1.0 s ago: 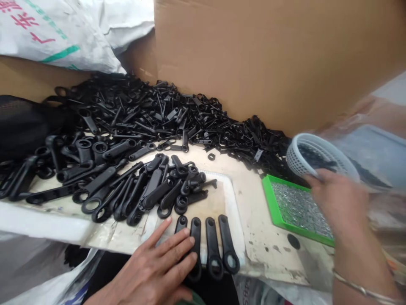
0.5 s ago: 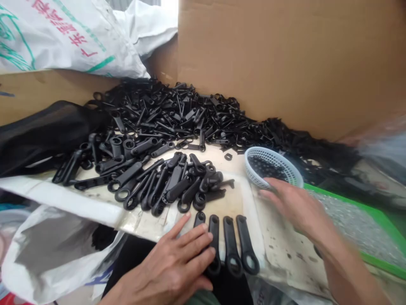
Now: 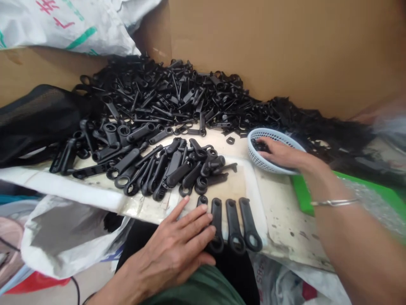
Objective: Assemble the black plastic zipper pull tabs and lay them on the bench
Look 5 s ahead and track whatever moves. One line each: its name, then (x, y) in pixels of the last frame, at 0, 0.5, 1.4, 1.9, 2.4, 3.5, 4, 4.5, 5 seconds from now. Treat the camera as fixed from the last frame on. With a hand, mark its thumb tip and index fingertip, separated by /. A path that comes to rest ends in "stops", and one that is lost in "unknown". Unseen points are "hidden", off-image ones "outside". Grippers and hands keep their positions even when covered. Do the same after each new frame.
handful of small black discs: (261, 146) (280, 138) (243, 187) stops
small black disc: hidden hidden (253, 208) (261, 210) (264, 210) (249, 207) (249, 207) (257, 199) (252, 207)
black plastic pull tab: (249, 225) (249, 225) (249, 225) (247, 216) (249, 223) (248, 218) stops
left hand: (213, 257)/(215, 231) (214, 257)/(216, 233) (246, 277)/(247, 248) (255, 257)/(257, 247) (258, 263)/(259, 255) (256, 263)/(254, 255) (255, 262)/(253, 256) (254, 262)/(255, 254) (255, 261)/(256, 255)
right hand: (254, 153)/(253, 143) (273, 144)/(273, 148) (262, 206)/(256, 201) (263, 214)/(256, 205) (265, 215)/(260, 207) (264, 213)/(256, 221) (255, 209)/(253, 215) (255, 202)/(250, 199) (255, 208)/(248, 205)

